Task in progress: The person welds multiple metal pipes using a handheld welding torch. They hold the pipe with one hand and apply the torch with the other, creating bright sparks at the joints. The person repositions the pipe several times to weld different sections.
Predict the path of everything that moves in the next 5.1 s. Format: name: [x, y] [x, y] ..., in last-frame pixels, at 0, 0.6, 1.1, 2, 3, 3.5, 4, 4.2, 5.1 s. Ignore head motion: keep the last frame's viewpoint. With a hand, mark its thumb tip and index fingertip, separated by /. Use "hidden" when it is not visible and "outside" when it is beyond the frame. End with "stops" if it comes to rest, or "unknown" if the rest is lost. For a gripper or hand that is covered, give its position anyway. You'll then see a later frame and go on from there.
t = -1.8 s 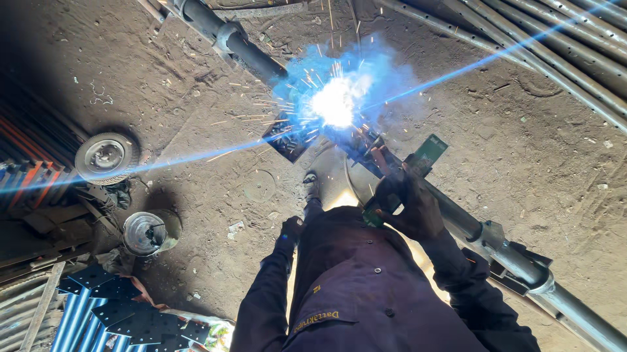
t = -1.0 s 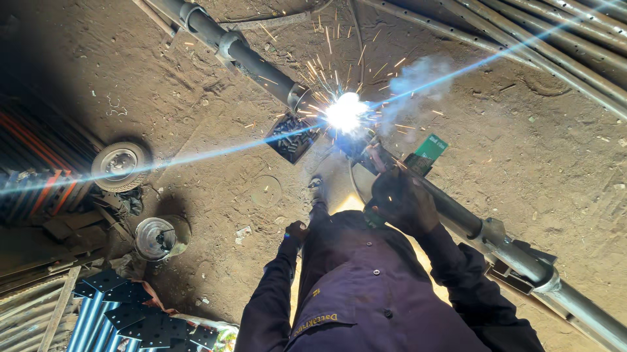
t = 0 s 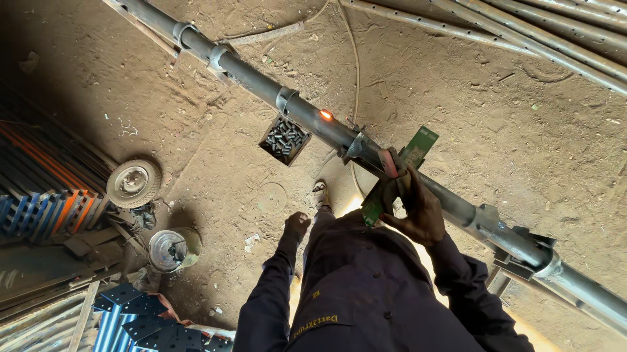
welding electrode holder with red tip: [394, 181] [402, 211] [348, 229] [302, 224] [226, 176] [224, 165] [206, 147] [202, 143] [203, 140]
narrow steel ring collar: [285, 101] [285, 101] [310, 118] stops
left hand: [316, 213]/[311, 210] [272, 102]/[276, 105] [316, 119]/[321, 124] [238, 133]/[234, 125] [238, 85]/[254, 67] [236, 80]/[246, 62] stops
right hand: [382, 216]/[411, 163] [373, 233]/[418, 202] [316, 243]/[366, 223] [269, 248]/[300, 233] [185, 176]/[228, 185] [191, 167]/[231, 175] [173, 153]/[220, 155] [170, 149]/[215, 151] [169, 147]/[215, 149]

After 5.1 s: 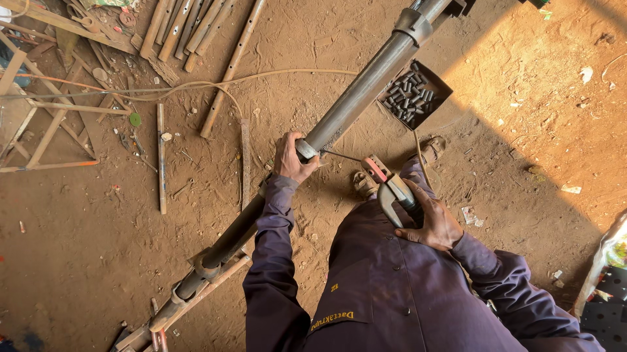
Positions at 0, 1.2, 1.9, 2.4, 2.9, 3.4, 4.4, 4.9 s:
welding electrode holder with red tip: [394, 192] [395, 184] [392, 185] [394, 185] [407, 178] [410, 175] [416, 154] [390, 156]
left hand: [314, 155]/[299, 135] [315, 152]/[299, 134] [309, 143]/[299, 132] [306, 144]/[299, 131] [316, 150]/[300, 133] [317, 146]/[304, 127] [267, 173]/[254, 167] [258, 207]/[238, 199]
right hand: [397, 234]/[407, 179] [402, 224]/[406, 178] [397, 225]/[403, 178] [396, 227]/[401, 180] [414, 219]/[418, 176] [409, 218]/[430, 173] [425, 206]/[435, 148] [406, 199]/[403, 135]

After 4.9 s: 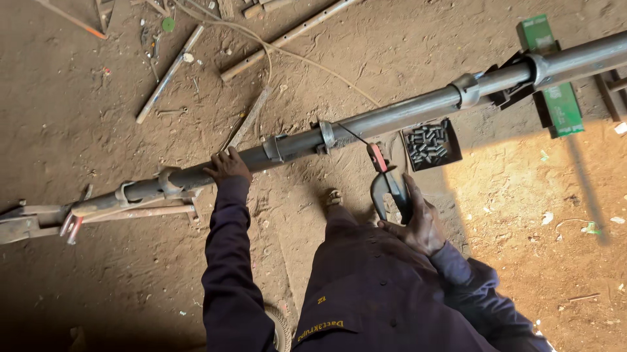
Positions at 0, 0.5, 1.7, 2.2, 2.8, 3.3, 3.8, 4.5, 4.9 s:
welding electrode holder with red tip: [388, 183] [382, 183] [378, 183] [377, 183] [377, 184] [408, 147] [414, 92] [401, 90] [400, 94]
left hand: [244, 164]/[230, 147] [248, 168]/[230, 144] [246, 159]/[237, 148] [251, 158]/[236, 141] [247, 163]/[232, 143] [254, 172]/[227, 150] [356, 237]/[331, 226] [392, 243]/[379, 242] [389, 242]/[377, 241]
right hand: [380, 225]/[409, 172] [373, 224]/[403, 171] [372, 221]/[398, 171] [372, 221]/[396, 169] [371, 224]/[396, 173] [412, 185]/[428, 134] [440, 128]/[420, 77] [424, 103]/[398, 88] [423, 107]/[397, 91]

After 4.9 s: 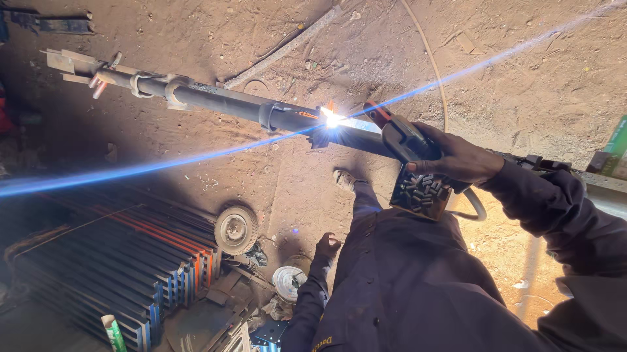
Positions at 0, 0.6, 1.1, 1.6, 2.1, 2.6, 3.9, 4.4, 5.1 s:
welding electrode holder with red tip: [402, 137] [400, 137] [397, 135] [413, 126] [417, 123] stops
left hand: [345, 237]/[337, 229] [345, 234]/[337, 224] [344, 234]/[336, 224] [353, 215]/[348, 207] [403, 205]/[406, 198] [424, 208]/[421, 201] [410, 199]/[408, 192] [423, 196]/[419, 186] [410, 193]/[411, 187]
right hand: [406, 169]/[410, 126] [403, 169]/[406, 126] [403, 168]/[404, 126] [417, 170]/[431, 121] [418, 162]/[431, 133] [416, 158]/[429, 131] [416, 158]/[429, 132] [419, 153]/[428, 131] [416, 157]/[429, 131]

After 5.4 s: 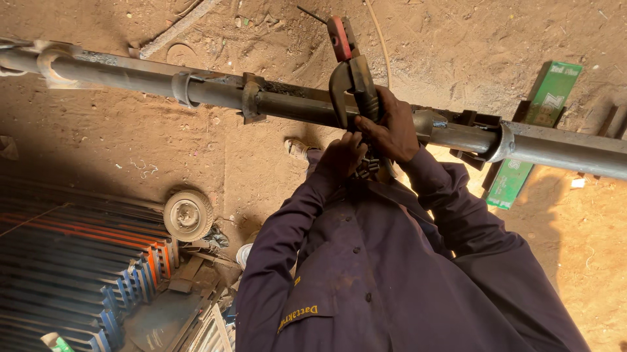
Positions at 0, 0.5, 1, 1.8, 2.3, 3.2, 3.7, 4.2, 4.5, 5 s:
welding electrode holder with red tip: [355, 78] [359, 71] [372, 68] [387, 71] [386, 71] [384, 69] [289, 124] [266, 127] [262, 127] [259, 128]
narrow steel ring collar: [182, 88] [182, 88] [184, 83] [174, 79] [172, 81] [145, 89] stops
small steel pin: hidden hidden [200, 77] [212, 72] [217, 73] [195, 74] stops
left hand: [361, 155]/[359, 150] [341, 160]/[340, 152] [208, 78]/[202, 75] [217, 70]/[213, 64] [218, 69]/[216, 68] [232, 150]/[218, 142] [254, 174]/[247, 171] [260, 181]/[253, 178] stops
right hand: [355, 118]/[367, 89] [360, 113]/[367, 90] [372, 108]/[377, 91] [380, 101]/[386, 81] [377, 100]/[385, 81] [382, 106]/[386, 86] [304, 161]/[308, 128] [280, 156]/[281, 124] [278, 156]/[277, 122] [272, 154]/[271, 126]

